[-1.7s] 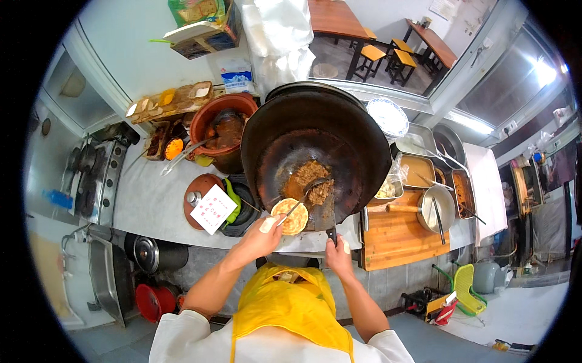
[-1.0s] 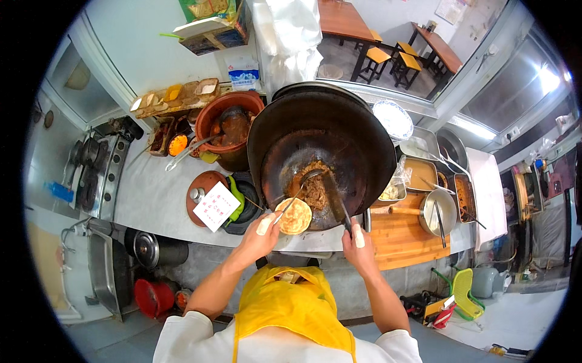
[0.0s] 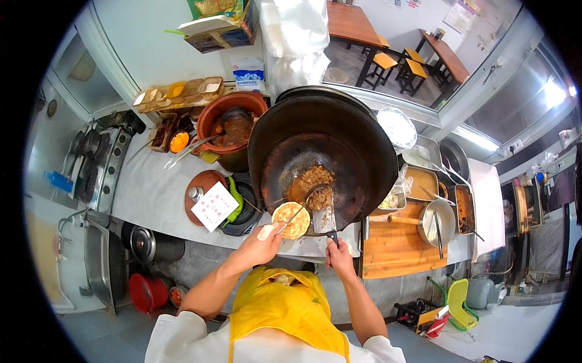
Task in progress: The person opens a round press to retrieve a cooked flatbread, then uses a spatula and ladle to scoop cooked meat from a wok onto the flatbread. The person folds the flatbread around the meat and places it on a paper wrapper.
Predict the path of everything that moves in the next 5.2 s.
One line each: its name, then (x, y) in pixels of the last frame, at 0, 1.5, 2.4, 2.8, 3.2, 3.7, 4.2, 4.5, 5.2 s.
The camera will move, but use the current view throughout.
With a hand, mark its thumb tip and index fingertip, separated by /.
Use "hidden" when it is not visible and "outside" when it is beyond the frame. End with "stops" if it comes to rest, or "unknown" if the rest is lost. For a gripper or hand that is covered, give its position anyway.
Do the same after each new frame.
cleaver with black handle: (326, 221) (303, 239) (309, 229) (301, 239) (305, 234) (307, 255) (309, 238) (311, 240) (333, 230)
long steel ladle: (304, 204) (292, 192) stops
chopped cooked meat: (317, 185) (290, 217) (288, 223) (288, 217) (286, 221) (292, 218) (289, 220) (289, 218) (296, 219)
left hand: (281, 235)/(284, 224) (264, 234)/(271, 235) (271, 239)/(276, 235) (272, 237)/(278, 228) (273, 236)/(278, 224) (274, 235)/(277, 223) (275, 235)/(277, 223) (277, 235)/(277, 222) (281, 236)/(277, 222)
right hand: (330, 239)/(329, 247) (310, 262)/(315, 263) (334, 256)/(331, 239) (318, 268)/(319, 261) (318, 264)/(317, 265) (331, 284)/(332, 276) (325, 270)/(326, 267) (325, 270)/(325, 273) (342, 257)/(342, 261)

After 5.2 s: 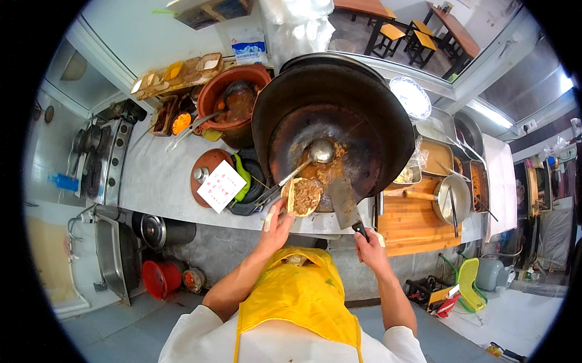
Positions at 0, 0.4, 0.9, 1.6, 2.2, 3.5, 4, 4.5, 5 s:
cleaver with black handle: (346, 206) (339, 206) (337, 199) (334, 189) stops
white paper wrapper with red print: (221, 186) (221, 186) (221, 186) (221, 186) (216, 178) (288, 245) (288, 226) (279, 222) (288, 208)
left hand: (292, 213)/(287, 199) (291, 214)/(287, 200) (292, 214)/(287, 201) (256, 201)/(245, 187) (213, 184)/(213, 181) (277, 213)/(287, 223) (287, 214)/(292, 209) (272, 204)/(278, 206) (267, 186)/(278, 187)
right hand: (356, 234)/(356, 239) (351, 235)/(346, 237) (357, 226)/(359, 217) (360, 208)/(365, 204) (332, 224)/(331, 218) (284, 249)/(279, 244) (304, 214)/(307, 210) (301, 211)/(306, 204) (313, 221)/(320, 209)

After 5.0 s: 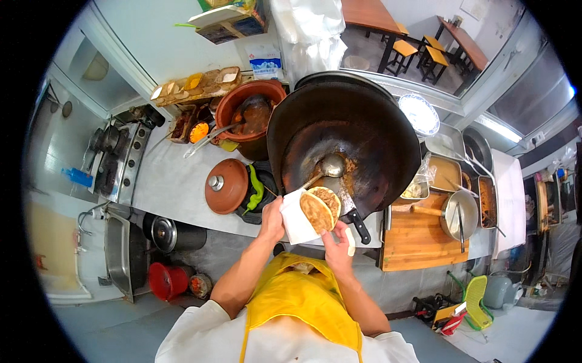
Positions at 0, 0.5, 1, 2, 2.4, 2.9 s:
round flatbread: (319, 210) (282, 204) (212, 199) (190, 189) stops
white paper wrapper with red print: (298, 219) (273, 212) (206, 208) (184, 195) stops
long green pepper: (257, 189) (257, 189) (257, 189) (255, 182) (239, 186) (310, 209)
chopped cooked meat: (326, 201) (286, 197) (213, 195) hidden hidden hidden
left hand: (279, 197)/(290, 198) (254, 191)/(274, 187) (191, 203)/(205, 202) (257, 206)/(256, 201) (239, 203)/(233, 192) (301, 222)/(299, 219)
right hand: (321, 231)/(329, 220) (286, 230)/(291, 221) (213, 213)/(216, 216) (328, 225)/(333, 213) (353, 233)/(360, 221) (350, 238)/(357, 221)

